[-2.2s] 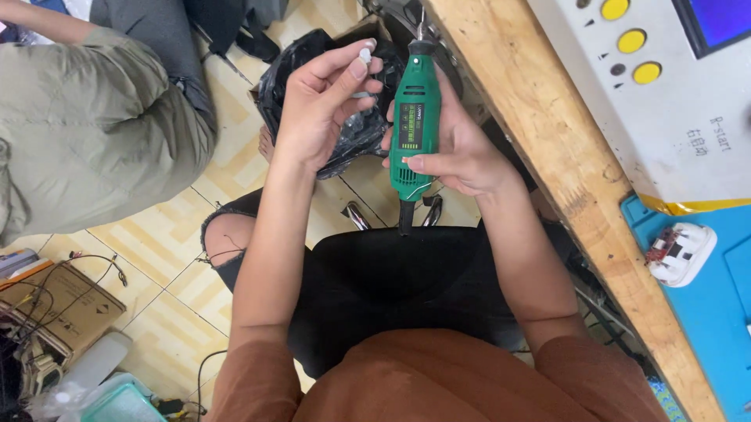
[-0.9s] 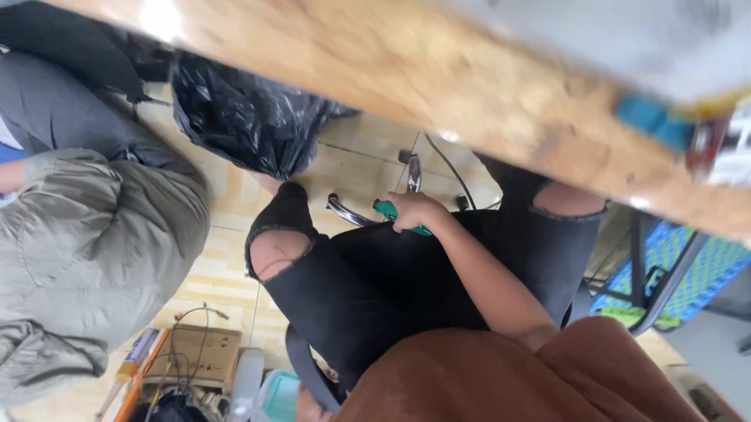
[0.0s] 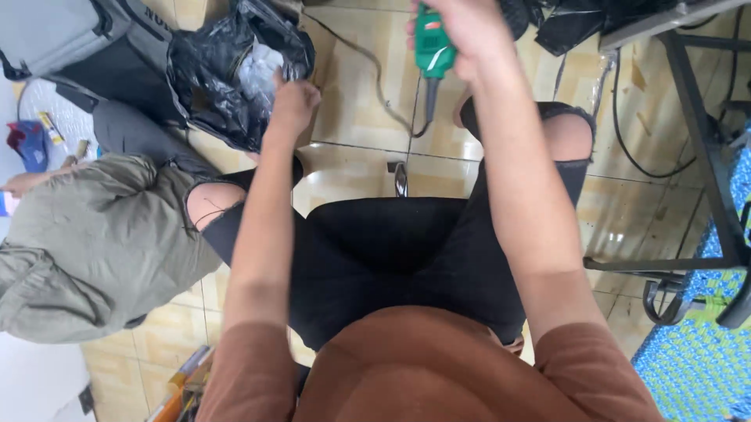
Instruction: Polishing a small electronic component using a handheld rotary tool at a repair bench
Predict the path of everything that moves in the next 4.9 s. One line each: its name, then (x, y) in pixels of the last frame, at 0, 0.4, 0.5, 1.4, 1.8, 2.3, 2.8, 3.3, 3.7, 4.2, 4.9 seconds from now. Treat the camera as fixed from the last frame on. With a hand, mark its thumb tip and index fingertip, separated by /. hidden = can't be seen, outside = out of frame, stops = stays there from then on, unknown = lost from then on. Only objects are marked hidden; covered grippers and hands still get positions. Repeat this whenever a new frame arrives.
green rotary tool: (434, 35) (454, 14) (476, 13) (445, 33) (429, 44) (368, 123) (366, 64) (369, 69) (396, 60) (445, 42) (456, 74)
waste box lined with black bag: (241, 76) (249, 81) (258, 84) (388, 99) (376, 108) (357, 55) (345, 46) (347, 66) (309, 65) (352, 70) (353, 65)
left hand: (309, 96)/(318, 101) (317, 90)/(316, 95) (323, 95)/(318, 100) (428, 154)/(423, 150) (428, 157)/(426, 152) (380, 111)/(377, 105) (381, 104)/(384, 98) (376, 142)/(367, 109) (338, 149)/(345, 156) (384, 110)/(388, 117) (430, 134)/(428, 134)
right hand: outside/(425, 0) outside (476, 5)/outside unknown

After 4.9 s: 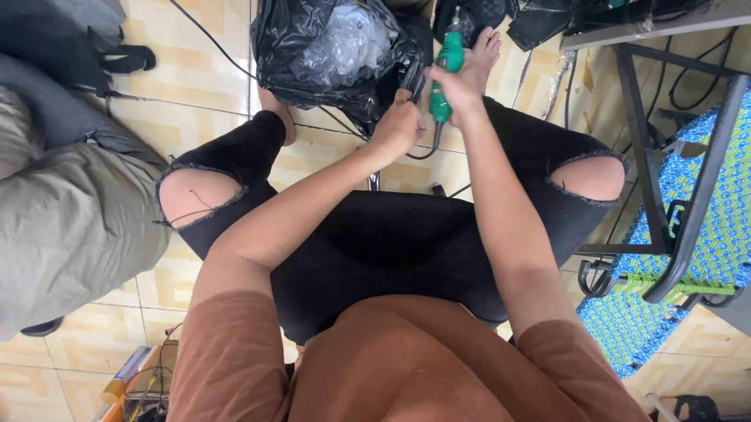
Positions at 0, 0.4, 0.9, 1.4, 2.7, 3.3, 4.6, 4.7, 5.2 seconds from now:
green rotary tool: (447, 73) (437, 61) (439, 37) (460, 29) (436, 107) stops
small white earbud component: hidden hidden hidden hidden outside (391, 10) (396, 22) stops
waste box lined with black bag: (340, 53) (340, 44) (336, 32) (349, 11) stops
left hand: (420, 135)/(419, 134) (421, 127)/(421, 131) (404, 125)/(408, 127) (383, 12)/(391, 12) (390, 17)/outside (389, 25)/outside (395, 32)/(396, 5) stops
right hand: (425, 70)/(474, 36) (416, 57)/(432, 43) (417, 33)/(435, 7) outside (426, 86)/(409, 62) (431, 74)/(398, 28) (418, 97)/(395, 39) stops

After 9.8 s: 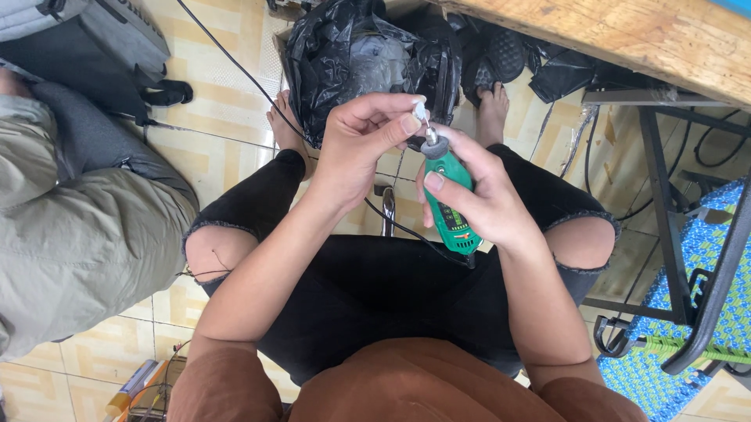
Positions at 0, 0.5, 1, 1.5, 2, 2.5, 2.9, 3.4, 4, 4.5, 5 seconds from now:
right hand: (428, 178)/(413, 129) (428, 179)/(412, 130) (429, 176)/(414, 129) (427, 185)/(412, 137) (424, 186)/(409, 143) stops

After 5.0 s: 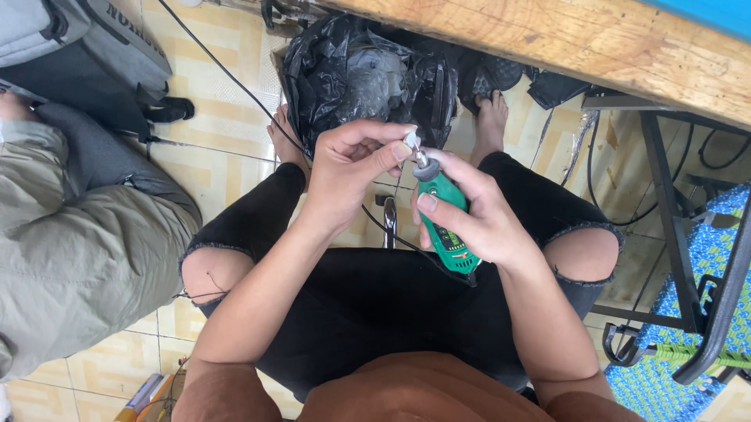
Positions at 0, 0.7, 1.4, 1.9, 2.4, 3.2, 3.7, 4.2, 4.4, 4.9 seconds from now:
green rotary tool: (446, 218) (447, 217) (447, 218) (446, 218) (446, 218) (451, 225) (452, 227) (451, 229) (452, 229) (458, 152)
small white earbud component: (411, 138) (412, 139) (414, 141) (413, 141) (408, 136) (406, 145) (408, 147) (409, 149) (409, 148) (332, 61)
left hand: (408, 148)/(406, 126) (409, 148)/(408, 126) (409, 149)/(409, 129) (410, 149)/(410, 129) (405, 146)/(407, 120) (402, 155)/(410, 132) (404, 159)/(409, 135) (406, 159)/(410, 134) (405, 154)/(406, 129) (329, 75)/(323, 46)
right hand: (422, 204)/(404, 163) (422, 203)/(406, 163) (423, 204)/(405, 163) (423, 203)/(405, 164) (422, 208)/(404, 166) (429, 218)/(411, 173) (429, 221)/(408, 175) (431, 222)/(408, 176) (430, 219)/(409, 173) (454, 131)/(449, 134)

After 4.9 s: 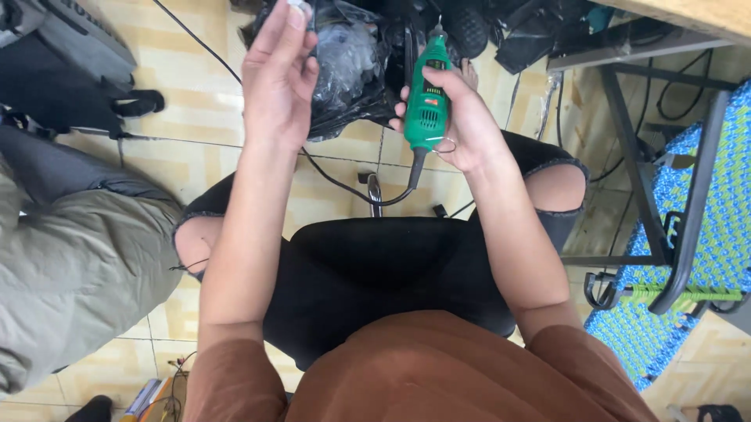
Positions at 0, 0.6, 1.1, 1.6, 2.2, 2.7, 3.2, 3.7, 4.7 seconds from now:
green rotary tool: (429, 94) (392, 94) (391, 63) (397, 70) (398, 71) (402, 84) (386, 161) (412, 109) (395, 91)
small white earbud component: (299, 8) outside outside outside (351, 8) (355, 13) (352, 25) (401, 72) hidden
left hand: (298, 20)/outside (297, 4)/outside outside outside (349, 19)/outside (352, 27)/(353, 1) (352, 40)/(350, 16) (396, 86)/(405, 55) (346, 49)/(351, 40)
right hand: (424, 71)/(420, 77) (385, 93)/(380, 86) (375, 37)/(383, 44) (376, 54)/(388, 52) (381, 51)/(382, 46) (382, 54)/(393, 60) (354, 156)/(374, 136) (392, 76)/(391, 85) (373, 54)/(380, 64)

